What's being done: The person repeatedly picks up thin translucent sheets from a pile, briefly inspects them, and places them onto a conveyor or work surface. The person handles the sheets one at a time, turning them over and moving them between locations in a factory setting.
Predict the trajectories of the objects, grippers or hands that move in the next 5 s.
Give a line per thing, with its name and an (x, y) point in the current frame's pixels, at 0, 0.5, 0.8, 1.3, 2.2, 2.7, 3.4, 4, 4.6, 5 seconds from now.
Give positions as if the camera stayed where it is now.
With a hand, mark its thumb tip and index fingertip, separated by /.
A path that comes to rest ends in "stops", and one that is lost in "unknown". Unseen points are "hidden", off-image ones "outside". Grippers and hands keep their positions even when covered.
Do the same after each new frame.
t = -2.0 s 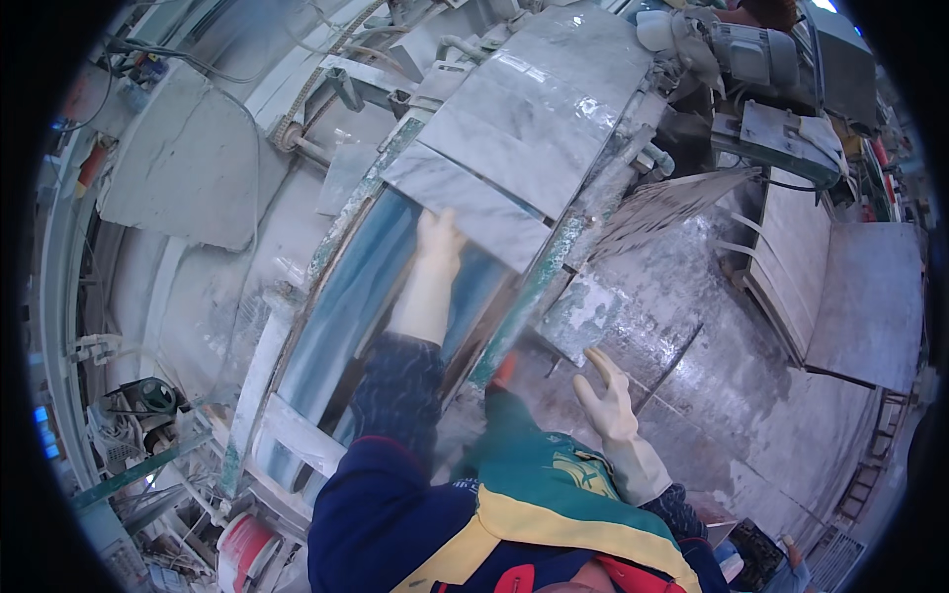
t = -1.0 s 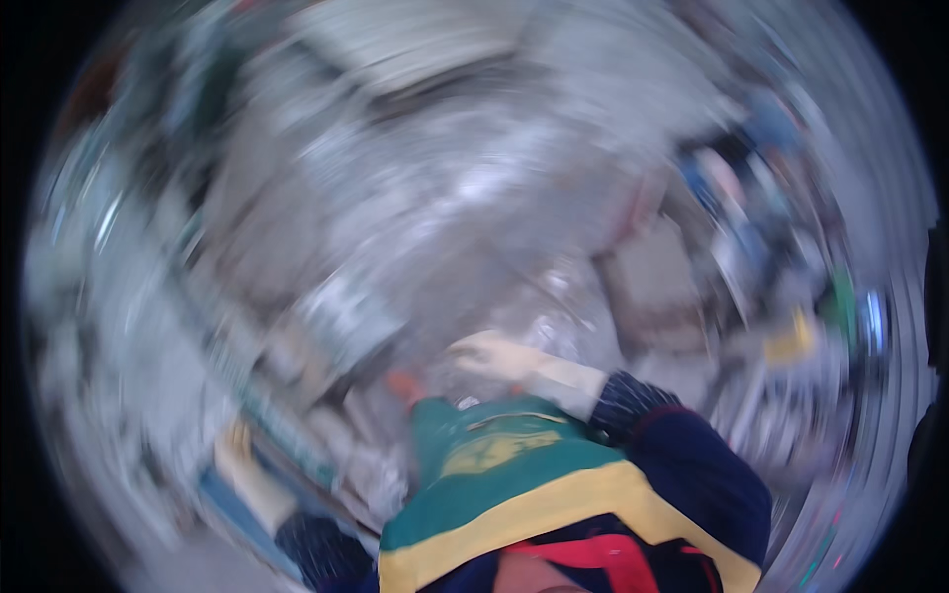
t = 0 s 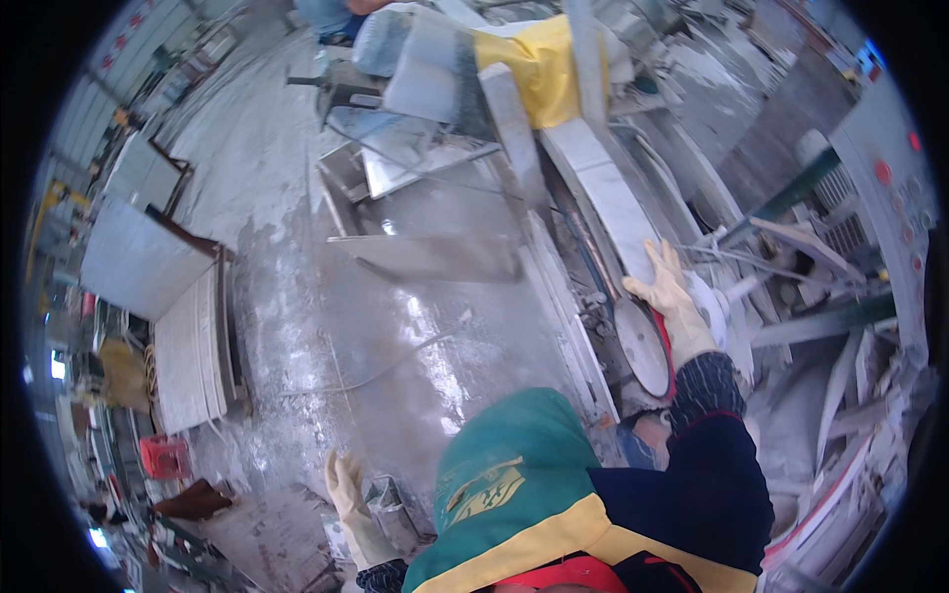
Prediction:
pale marble tile: (638, 245) (646, 246) (542, 364) (325, 545) outside outside stops
left hand: (337, 460)/(332, 451) (371, 511)/(375, 507) (392, 473)/(395, 464) (339, 545)/(331, 530) outside outside outside outside outside outside
right hand: (629, 288)/(652, 244) (655, 309)/(679, 259) (637, 281)/(651, 230) (382, 531)/(341, 523) outside outside outside outside outside/(348, 588) outside/(353, 592)

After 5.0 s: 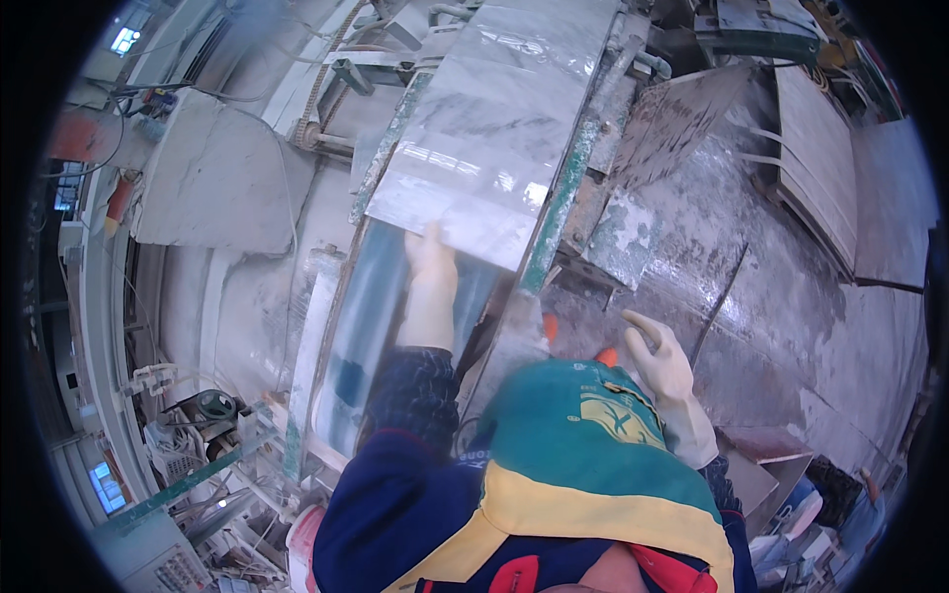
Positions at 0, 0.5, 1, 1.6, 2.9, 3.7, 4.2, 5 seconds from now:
pale marble tile: (449, 219) (449, 215) (461, 196) hidden hidden hidden hidden hidden
left hand: (439, 224)/(421, 208) (428, 217)/(426, 215) (435, 163)/(422, 174) (677, 408)/(684, 391) (687, 432)/(689, 426) (676, 447)/(678, 433) (671, 461)/(673, 448) (670, 484)/(672, 476)
right hand: (631, 334)/(628, 316) (632, 355)/(631, 339) (631, 368)/(634, 348) outside outside outside outside outside

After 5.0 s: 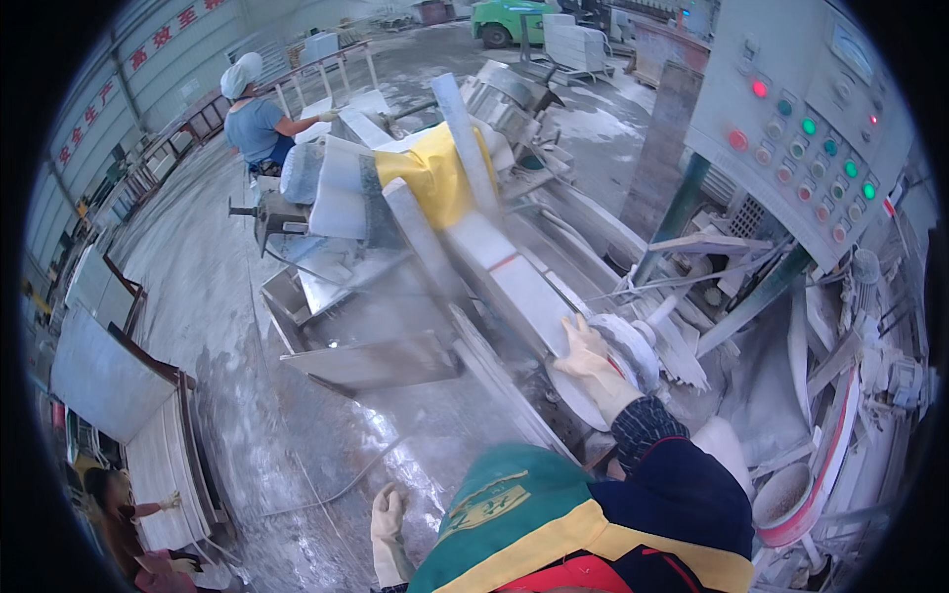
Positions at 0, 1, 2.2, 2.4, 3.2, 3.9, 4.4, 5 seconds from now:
pale marble tile: (540, 307) (363, 436) outside outside outside outside outside hidden
left hand: (393, 492)/(391, 485) (368, 452)/(360, 439) outside outside outside outside outside outside
right hand: (557, 368)/(564, 320) (420, 452)/(396, 421) outside outside outside outside outside (394, 518)/(380, 507)

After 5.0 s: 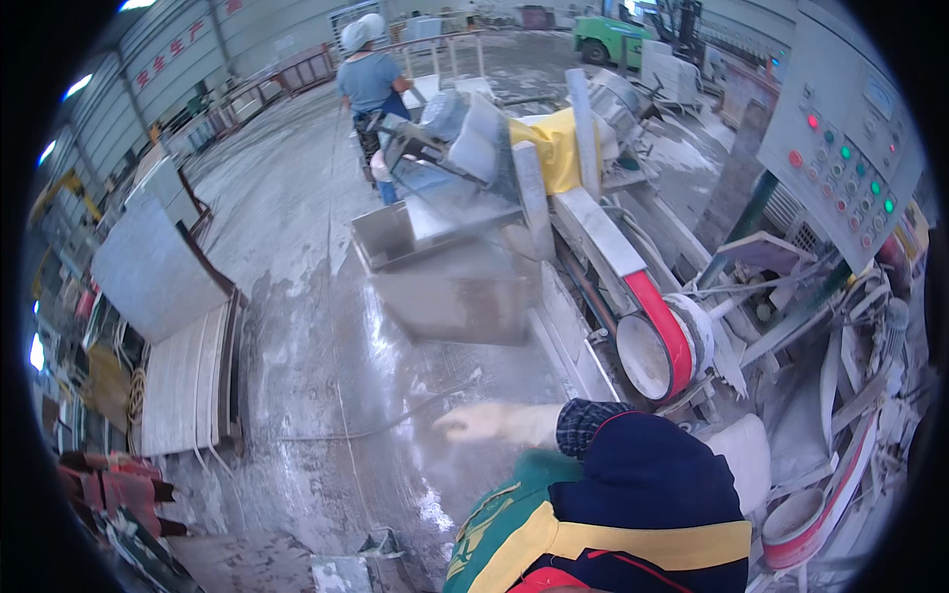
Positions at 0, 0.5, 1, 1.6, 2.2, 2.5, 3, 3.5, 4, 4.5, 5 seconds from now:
pale marble tile: (605, 240) (605, 240) (605, 240) (605, 240) (605, 240) (605, 240) (605, 240) (605, 240) (605, 240) (605, 240) (632, 255)
left hand: outside (371, 477)/(370, 472) (425, 435)/(422, 433) (429, 409)/(428, 407) (436, 405)/(436, 403) (452, 408)/(453, 407) (448, 416)/(449, 414) (432, 422)/(429, 421) (417, 464)/(414, 462) (435, 427)/(433, 425) (453, 413)/(452, 411)
right hand: (451, 436)/(438, 425) (618, 266)/(630, 251) (611, 277)/(620, 259) (616, 295)/(624, 276) (624, 305)/(632, 285) (630, 311)/(640, 291) (636, 311)/(644, 293) (609, 277)/(615, 258) (586, 245)/(591, 230) (622, 297)/(626, 276) (642, 330)/(655, 294)

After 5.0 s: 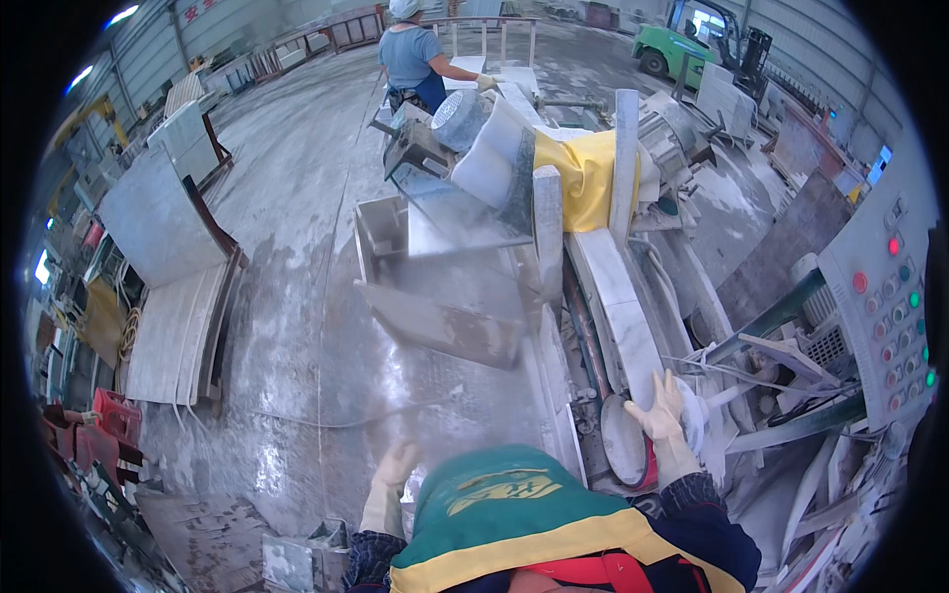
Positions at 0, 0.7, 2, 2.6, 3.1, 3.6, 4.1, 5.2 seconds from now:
pale marble tile: (638, 353) (555, 362) outside outside outside outside outside outside
left hand: (413, 447)/(415, 441) (537, 390)/(524, 372) outside/(280, 583) outside outside outside outside outside
right hand: (631, 408)/(657, 371) (555, 421)/(565, 373) (313, 589)/(303, 573) outside (265, 586)/(261, 576) outside outside outside

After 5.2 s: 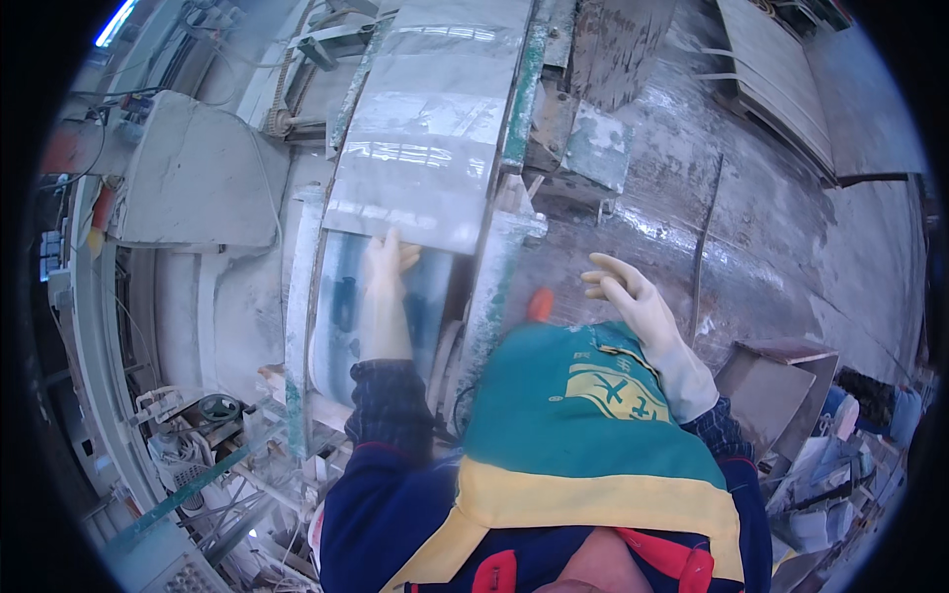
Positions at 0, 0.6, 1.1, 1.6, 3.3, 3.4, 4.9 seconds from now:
left hand: (395, 229)/(398, 232) (390, 228)/(392, 232) (397, 228)/(401, 234) (391, 226)/(387, 247) (349, 178)/(331, 172) (349, 178)/(330, 172) (650, 246)/(652, 223)
right hand: (607, 281)/(599, 261) (612, 297)/(602, 279) (548, 297)/(539, 281) (547, 302)/(538, 282) (611, 343)/(609, 330) (609, 342)/(607, 328) (622, 551)/(628, 576)

